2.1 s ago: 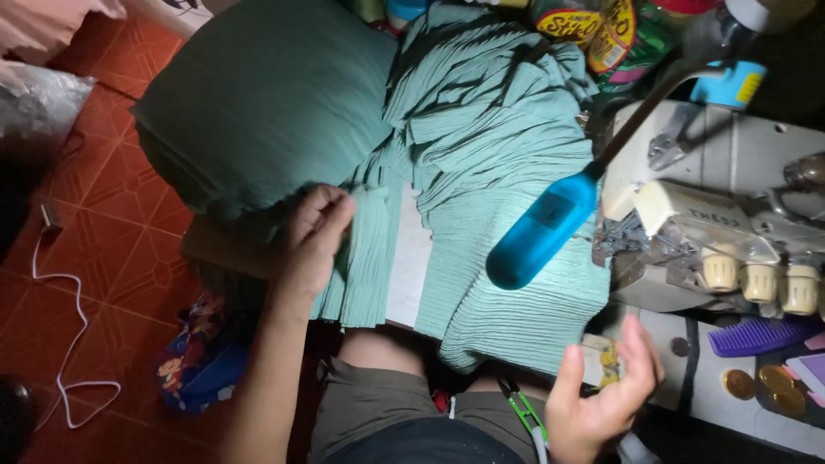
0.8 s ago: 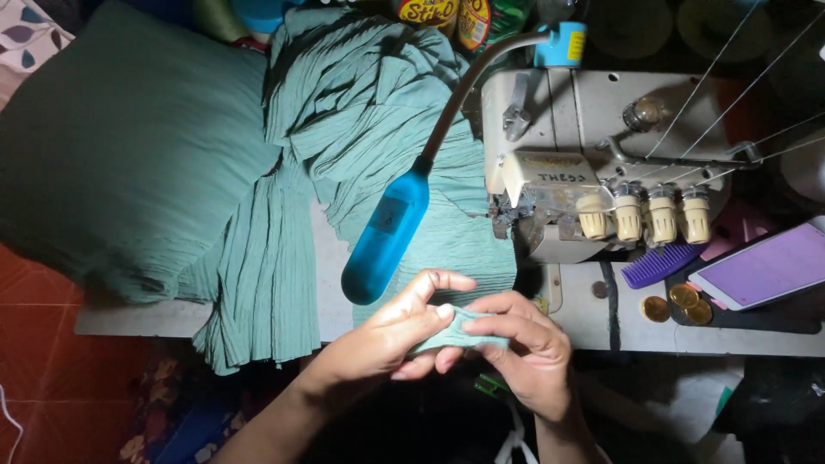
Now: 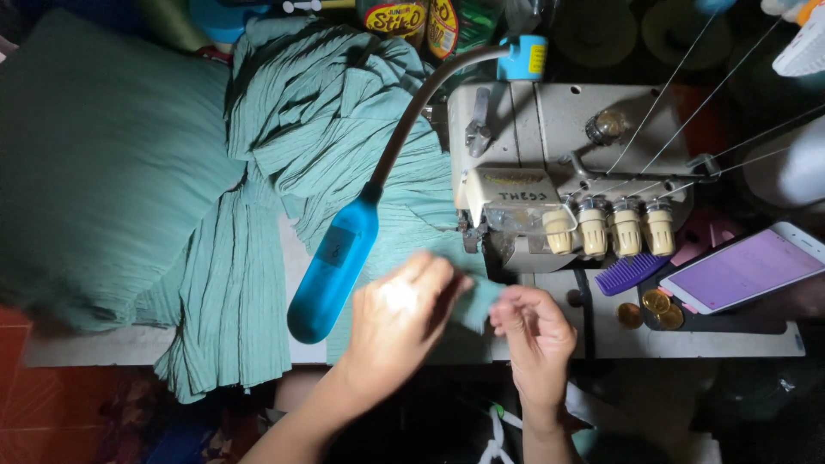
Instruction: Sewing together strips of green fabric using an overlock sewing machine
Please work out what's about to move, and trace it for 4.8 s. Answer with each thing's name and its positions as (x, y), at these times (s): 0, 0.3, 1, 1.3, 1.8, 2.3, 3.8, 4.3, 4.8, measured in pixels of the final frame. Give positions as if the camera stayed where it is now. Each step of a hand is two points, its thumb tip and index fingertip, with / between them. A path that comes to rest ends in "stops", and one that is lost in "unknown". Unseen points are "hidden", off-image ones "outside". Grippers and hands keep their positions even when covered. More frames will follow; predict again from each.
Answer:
green ribbed fabric panel: (412, 258) (426, 301) (435, 312) (434, 314) (425, 282) (428, 300) (417, 266) (403, 213) (408, 200)
green fabric strip: (474, 303) (463, 277) (459, 279) (461, 274) (459, 271) (459, 275) hidden hidden hidden
heap of sewn green fabric: (335, 116) (335, 116) (335, 116) (335, 116) (335, 116) (335, 116) (324, 104) (304, 92) (317, 106)
left hand: (469, 280)/(443, 291) (446, 251)/(428, 269) (445, 233)/(428, 256) (449, 229)/(434, 248) (455, 282)/(456, 274) (456, 260)/(451, 261) (410, 162)/(427, 138) (396, 53)/(427, 62) (245, 264)/(219, 272)
right hand: (502, 305)/(500, 296) (458, 324)/(451, 309) (448, 341)/(438, 314) (454, 333)/(444, 310) (452, 335)/(444, 311) (454, 340)/(447, 324) (453, 328)/(464, 298) (460, 290)/(459, 268) (474, 315)/(490, 302)

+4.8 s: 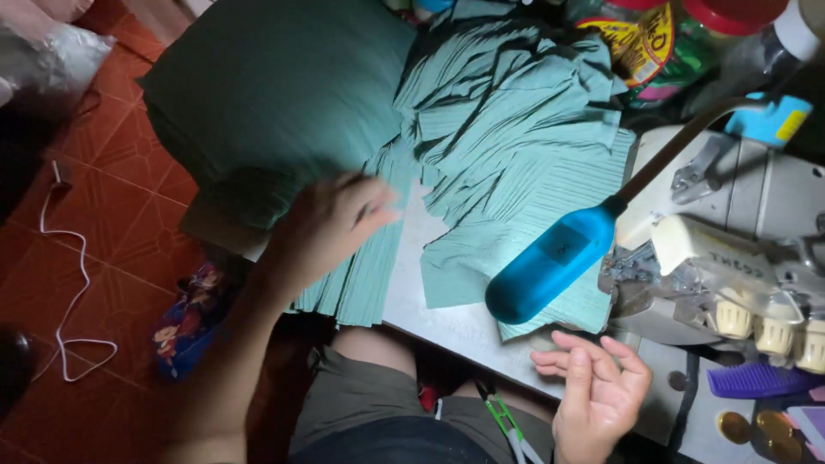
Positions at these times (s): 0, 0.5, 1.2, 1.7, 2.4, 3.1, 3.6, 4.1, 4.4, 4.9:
green ribbed fabric panel: (541, 226) (541, 226) (541, 226) (541, 226) (541, 226) (541, 226) (541, 226) (541, 226) (541, 226) (587, 185)
green fabric strip: hidden (367, 239) (473, 259) (573, 369) (597, 307) (588, 311) (595, 310) (606, 307) (607, 303) (604, 290)
left hand: (390, 217)/(372, 216) (351, 211)/(352, 219) (440, 299)/(458, 272) (583, 353)/(566, 344) (594, 284)/(578, 283) (592, 288)/(579, 284) (593, 284)/(584, 278) (591, 289)/(607, 291) (574, 278)/(605, 283) (562, 297)/(602, 278)
right hand: (583, 353)/(604, 348) (505, 375)/(504, 362) (544, 351)/(540, 342) (582, 378)/(583, 363) (580, 352)/(563, 328) (612, 342)/(570, 336) (604, 328)/(570, 337) (599, 326)/(571, 336) (598, 325)/(570, 345) (602, 314)/(588, 354)

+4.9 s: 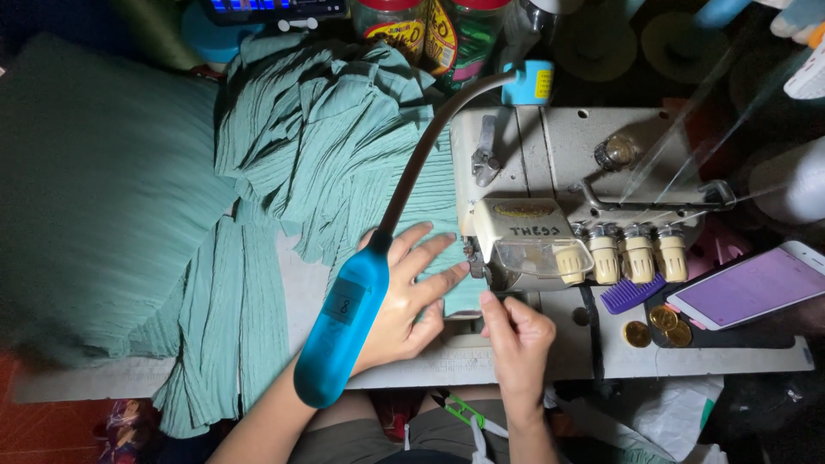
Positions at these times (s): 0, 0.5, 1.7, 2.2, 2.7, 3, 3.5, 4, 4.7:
green ribbed fabric panel: (419, 187) (379, 157) (343, 183) (343, 183) hidden hidden hidden hidden hidden
green fabric strip: (454, 290) (423, 240) (381, 256) (381, 256) hidden hidden hidden hidden hidden
green ribbed fabric panel: hidden hidden (23, 203) outside (417, 339) (420, 339) (416, 326) stops
green fabric strip: hidden hidden hidden hidden hidden hidden (258, 325) (237, 335) (315, 373)
left hand: (436, 303)/(463, 270) (427, 264)/(452, 206) (95, 287)/(94, 275) (387, 374)/(393, 370) (459, 275)/(433, 278) (462, 259)/(438, 261) (278, 283)/(244, 286) (208, 315)/(212, 323) (268, 334)/(245, 288)
right hand: (485, 297)/(488, 338) (505, 305)/(513, 360) (346, 412)/(375, 447) outside/(327, 428) (431, 380)/(426, 345) (440, 374)/(433, 345) (448, 359)/(440, 322) (454, 412)/(492, 377) (392, 427)/(393, 428)

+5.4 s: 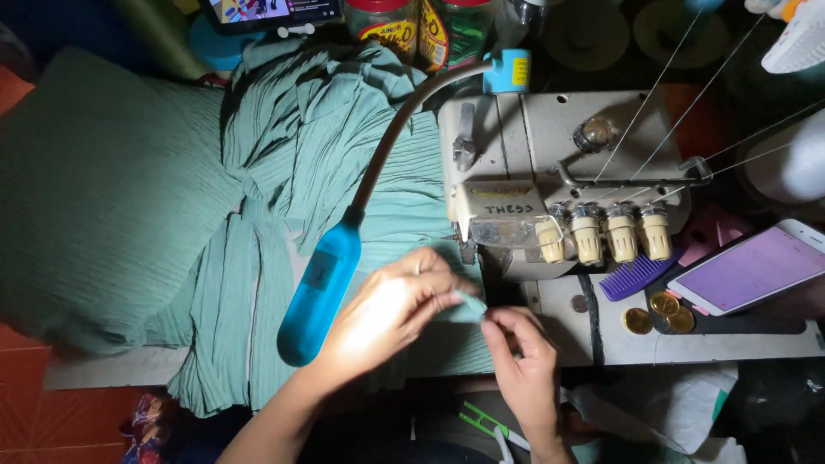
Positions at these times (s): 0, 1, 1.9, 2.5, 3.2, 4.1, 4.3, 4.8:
green ribbed fabric panel: (419, 264) (428, 315) (419, 292) (428, 316) (399, 280) (434, 285) (424, 245) (414, 209)
green fabric strip: (467, 305) (453, 282) (454, 279) (457, 281) (429, 247) hidden hidden hidden
heap of sewn green fabric: (329, 129) (329, 129) (329, 129) (329, 129) (329, 129) (313, 115) (314, 110) (288, 114)
left hand: (460, 300)/(475, 290) (440, 255)/(426, 269) (451, 311)/(445, 290) (443, 284)/(435, 283) (459, 300)/(475, 265) (413, 159)/(415, 145) (412, 139)/(409, 123) (332, 37)/(390, 47)
right hand: (488, 325)/(487, 318) (446, 345)/(440, 321) (451, 346)/(446, 320) (452, 346)/(446, 325) (458, 357)/(455, 336) (456, 329)/(469, 296) (452, 317)/(461, 284) (451, 310)/(457, 276)

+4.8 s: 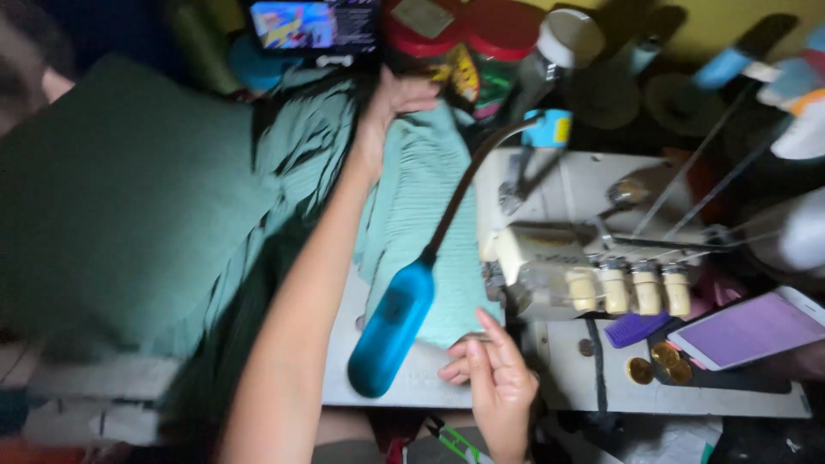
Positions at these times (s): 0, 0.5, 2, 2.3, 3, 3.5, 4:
green fabric strip: hidden (274, 330) (314, 328) (341, 346) (472, 314) (470, 314) (486, 312)
heap of sewn green fabric: (322, 135) (355, 145) stops
left hand: (383, 73)/(432, 87) (294, 406)/(283, 360) (296, 347)/(315, 351) (336, 347)/(359, 323) (485, 289)/(467, 293) (479, 290)/(461, 296) (470, 320)/(482, 316)
right hand: (474, 345)/(479, 310) (418, 405)/(409, 396) (350, 348)/(339, 325) (363, 348)/(351, 335) (496, 392)/(484, 379) (529, 350)/(521, 333) (533, 336)/(497, 328)

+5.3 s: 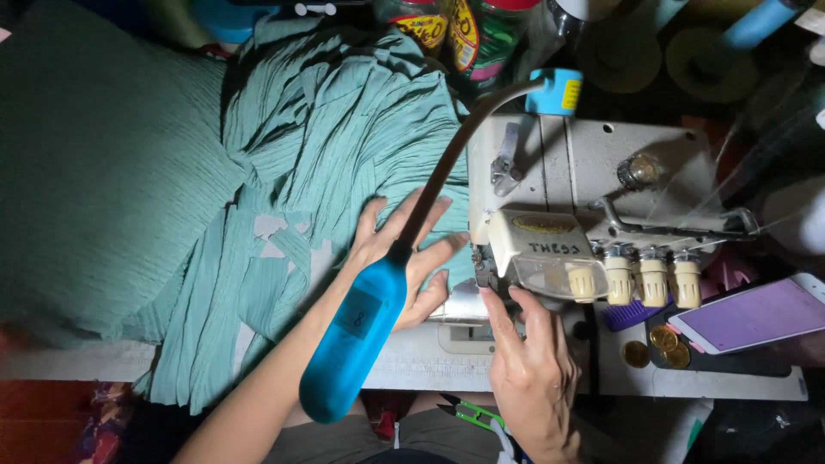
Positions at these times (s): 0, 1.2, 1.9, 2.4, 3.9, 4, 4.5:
green fabric strip: (451, 258) (376, 284) hidden hidden hidden hidden hidden
green ribbed fabric panel: (110, 180) (111, 175) (266, 275) (436, 345) (415, 336) (417, 334) (441, 335)
green fabric strip: hidden hidden hidden hidden (242, 301) (244, 295) (456, 362)
left hand: (438, 273)/(462, 238) (158, 301)/(92, 274) (264, 425)/outside (453, 453)/(475, 360) (260, 294)/(235, 288) (258, 284)/(245, 286) (473, 349)/(459, 351)
right hand: (529, 327)/(485, 294) outside/(338, 452) (233, 208)/(186, 235) (439, 399)/(431, 377) (456, 373)/(448, 337) (457, 375)/(450, 336) (458, 375)/(448, 359)

